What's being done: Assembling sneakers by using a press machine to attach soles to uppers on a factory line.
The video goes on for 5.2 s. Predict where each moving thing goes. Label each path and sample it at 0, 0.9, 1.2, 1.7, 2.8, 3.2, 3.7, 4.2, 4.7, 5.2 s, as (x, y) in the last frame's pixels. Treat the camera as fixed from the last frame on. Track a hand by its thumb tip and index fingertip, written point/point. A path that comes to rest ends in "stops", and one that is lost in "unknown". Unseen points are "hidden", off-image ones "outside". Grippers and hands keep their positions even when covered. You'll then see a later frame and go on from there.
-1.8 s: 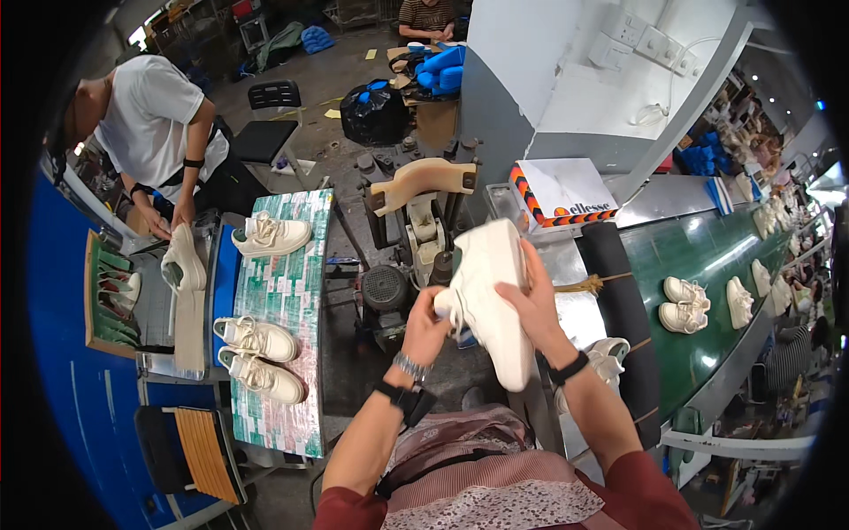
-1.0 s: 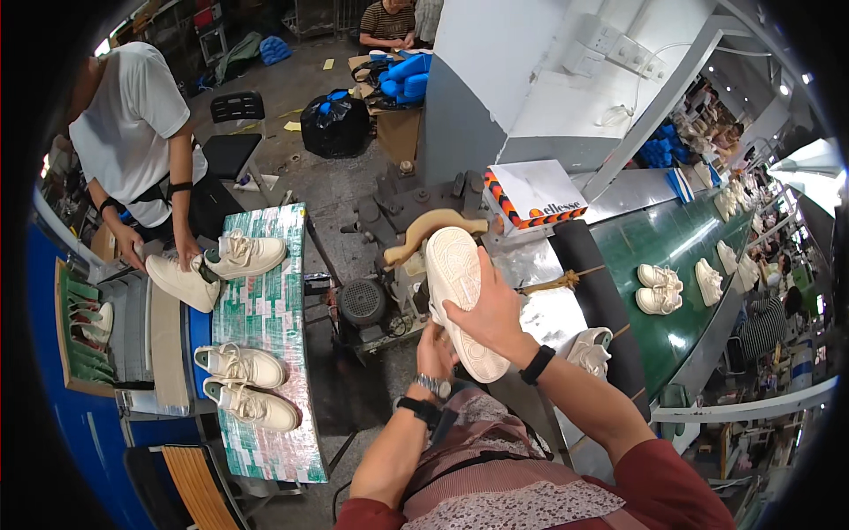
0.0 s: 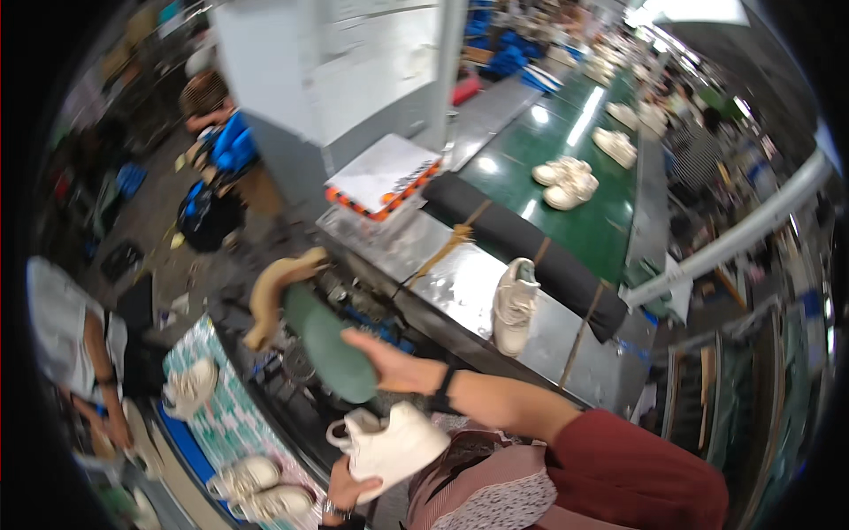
cream lace-up sneaker: (391, 448) (489, 265) stops
cream lace-up sneaker: (515, 306) (530, 317) (510, 305) (469, 352) (340, 340) (343, 342) (353, 455) (389, 416) (451, 362) (533, 276)
green plastic shoe last: (329, 344) (651, 458) (664, 422) hidden hidden hidden hidden hidden hidden hidden
green plastic shoe last: hidden hidden hidden hidden hidden hidden (300, 351) (319, 311) (671, 434) hidden
left hand: (381, 476)/(372, 455) (475, 306)/(455, 286) (484, 309)/(466, 308) (439, 358)/(451, 351) (352, 360)/(380, 337) (338, 351)/(365, 318) (346, 436)/(367, 424) (374, 428)/(361, 421) (444, 358)/(436, 359) (538, 296)/(520, 275)
right hand: (346, 335)/(328, 352) (626, 457)/(622, 459) (621, 420)/(629, 418) (466, 345)/(476, 300) (331, 343)/(325, 275) (335, 348)/(336, 278) (312, 346)/(302, 344) (337, 364)/(321, 324) (655, 436)/(648, 432) (553, 288)/(561, 277)

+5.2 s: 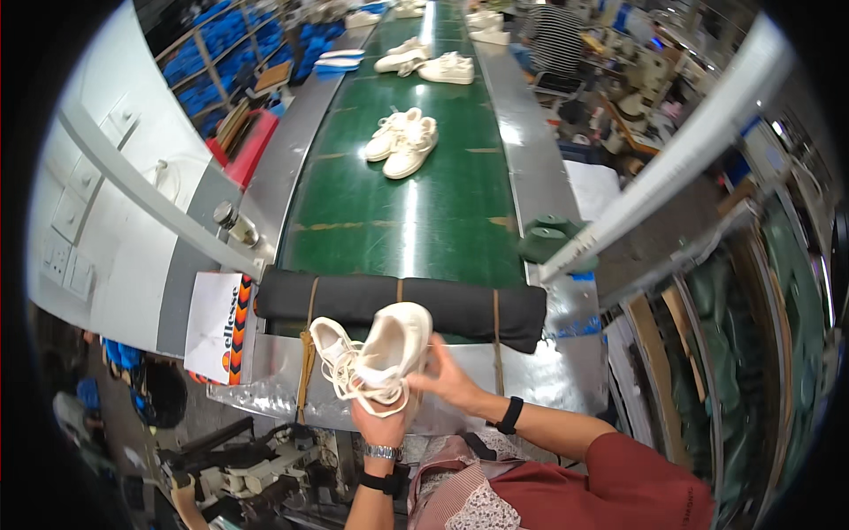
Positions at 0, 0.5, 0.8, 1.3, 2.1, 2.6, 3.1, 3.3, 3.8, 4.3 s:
cream lace-up sneaker: (334, 352) (334, 352) (344, 355) (332, 360) (442, 248) (450, 257) (450, 257) (450, 257) (450, 257) (457, 237)
cream lace-up sneaker: (391, 355) (414, 275) (426, 242) (426, 242) (424, 224) (424, 202) stops
pair of cream sneakers: (402, 142) (402, 142) (402, 142) (403, 141) (464, 134) stops
cream lace-up sneaker: outside outside outside outside outside outside hidden hidden hidden (384, 496)
cream lace-up sneaker: outside outside outside outside outside outside outside outside outside (347, 449)
left hand: (405, 387)/(372, 373) (409, 309)/(382, 270) (359, 359)/(322, 343) (361, 374)/(335, 369) (463, 274)/(465, 262) (395, 489)/(388, 488) outside outside outside (333, 479)/(327, 488)
right hand: (410, 381)/(425, 336) (460, 267)/(457, 254) (439, 172)/(437, 157) (399, 130)/(414, 125) (441, 211)/(444, 205) (419, 311)/(415, 309) (362, 520)/(354, 513) (384, 519)/(376, 512) (440, 378)/(435, 368) (468, 246)/(481, 235)

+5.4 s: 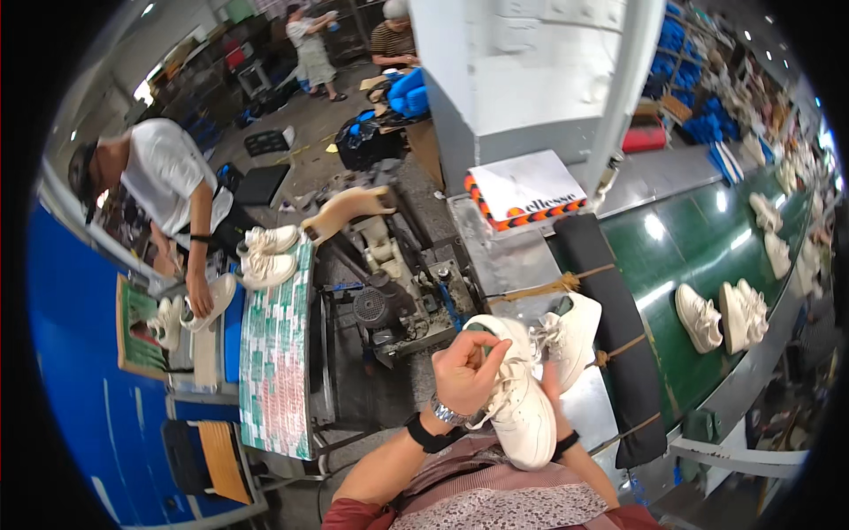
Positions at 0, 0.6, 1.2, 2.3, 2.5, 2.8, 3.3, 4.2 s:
cream lace-up sneaker: (515, 392) (397, 292) (391, 311) (375, 436) (399, 422) (555, 409) (576, 437) (576, 437)
cream lace-up sneaker: (570, 338) (570, 338) (570, 338) (570, 338) (570, 338) (570, 338) (568, 351) (465, 330)
green plastic shoe last: hidden hidden hidden (356, 304) (372, 322) (575, 435) outside hidden
left hand: (500, 343)/(490, 344) (382, 279)/(387, 280) (379, 317)/(409, 303) (354, 449)/(355, 431) (386, 432)/(383, 412) (499, 430)/(504, 411) (531, 356)/(527, 353) (492, 406)/(472, 374)
right hand: (537, 367)/(502, 365) (386, 283)/(409, 233) (378, 308)/(391, 255) (358, 307)/(348, 307) (366, 353)/(380, 310) (504, 465)/(568, 408) outside (473, 345)/(524, 310)

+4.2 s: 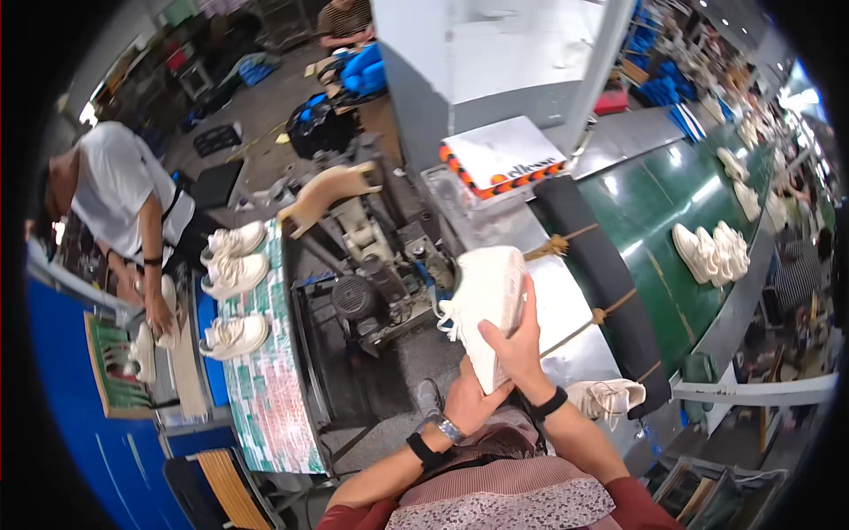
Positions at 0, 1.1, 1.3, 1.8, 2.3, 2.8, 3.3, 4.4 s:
cream lace-up sneaker: (604, 397) (604, 397) (604, 397) (604, 397) (604, 397) (592, 382) (582, 368) (559, 366)
cream lace-up sneaker: (488, 313) (388, 294) (391, 299) (362, 356) (416, 408) (596, 400) (566, 420) (587, 397)
green plastic shoe last: hidden hidden hidden (364, 269) (467, 328) outside hidden hidden
left hand: (514, 383)/(485, 354) (397, 299)/(439, 285) (394, 301)/(433, 284) (336, 365)/(374, 366) (393, 416)/(397, 405) (575, 406)/(577, 387) (554, 422)/(553, 396) (576, 410)/(587, 386)
right hand: (486, 325)/(530, 279) (387, 300)/(397, 232) (386, 307)/(399, 237) (403, 297)/(412, 289) (431, 375)/(474, 294) outside (733, 483)/(745, 489) unknown

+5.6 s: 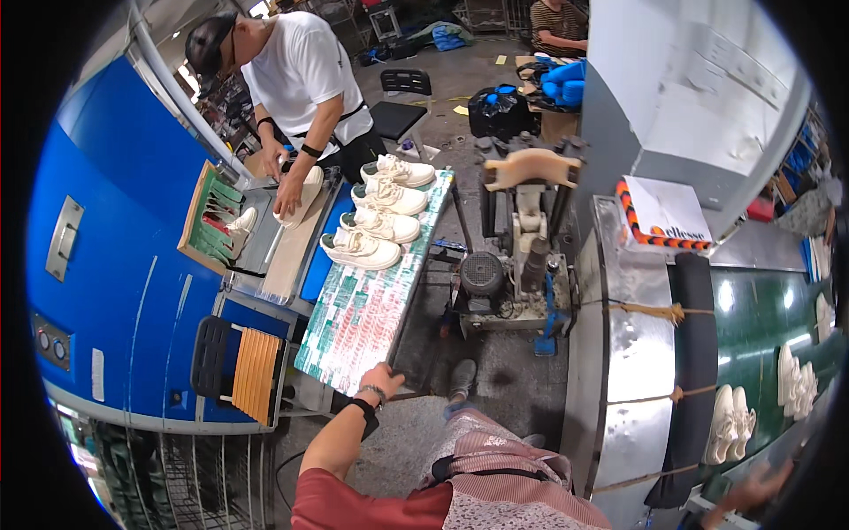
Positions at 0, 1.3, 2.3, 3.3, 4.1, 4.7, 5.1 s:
cream lace-up sneaker: (359, 249) (349, 250) (598, 375) (592, 342) (550, 277) (543, 276) (474, 359)
cream lace-up sneaker: (381, 224) (367, 226) (620, 392) (647, 419) stops
cream lace-up sneaker: (389, 197) (387, 208) (637, 431) (650, 455) stops
cream lace-up sneaker: (398, 172) (381, 177) (644, 468) (650, 486) stops
green plastic shoe last: hidden (324, 242) (622, 343) hidden hidden hidden (522, 275)
green plastic shoe last: hidden (353, 228) (627, 369) hidden hidden hidden hidden
left hand: (403, 379)/(387, 374) (372, 230)/(364, 237) (596, 399)/(595, 389) (558, 313)/(555, 316) (521, 291)/(544, 296) (523, 293)/(554, 293) (435, 360)/(448, 353)
right hand: (770, 464)/(786, 458) (386, 200)/(383, 192) (645, 442)/(645, 453) (608, 335)/(613, 309) (539, 273)/(571, 224) (532, 281)/(575, 238) (562, 290)/(544, 290)

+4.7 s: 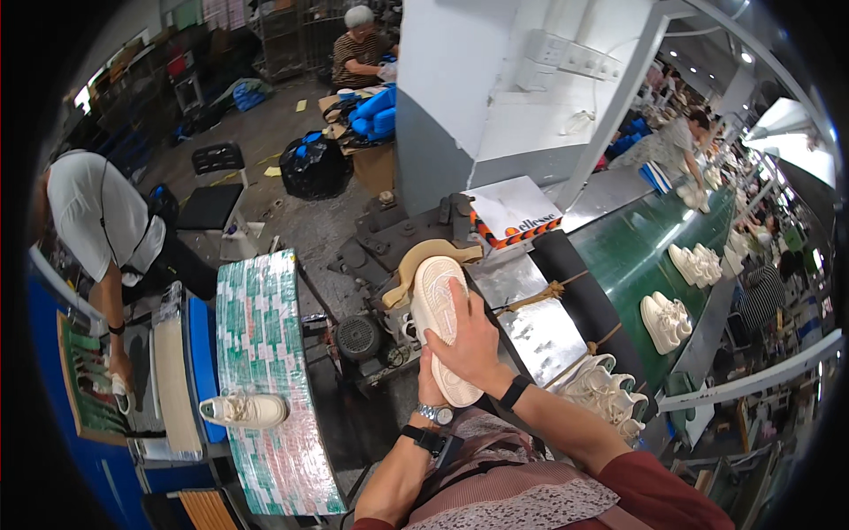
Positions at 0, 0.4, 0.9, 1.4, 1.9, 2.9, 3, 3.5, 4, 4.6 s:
cream lace-up sneaker: (446, 329) (419, 426) (494, 330) (572, 338) stops
cream lace-up sneaker: (584, 378) (584, 378) (584, 378) (583, 387) (619, 390) (474, 310) (482, 312) (506, 329) (458, 373) (493, 426)
green plastic shoe last: hidden (418, 331) (533, 366) outside hidden hidden hidden hidden hidden hidden
green plastic shoe last: hidden hidden hidden hidden hidden hidden hidden hidden (433, 295) (540, 321)
left hand: (424, 345)/(449, 330) (377, 442)/(382, 428) (438, 345)/(429, 323) (547, 372)/(537, 354) (556, 399)/(554, 389) (423, 334)/(451, 327) (425, 342)/(452, 330) (441, 325)/(471, 317) (383, 381)/(413, 390) (421, 410)/(412, 411)
right hand: (433, 335)/(458, 279) (462, 329)/(442, 333) (504, 414)/(514, 344) outside (610, 426)/(622, 407) (422, 323)/(458, 277) (422, 323)/(456, 289) (426, 326)/(462, 291) (457, 317)/(430, 329) (544, 376)/(546, 306)

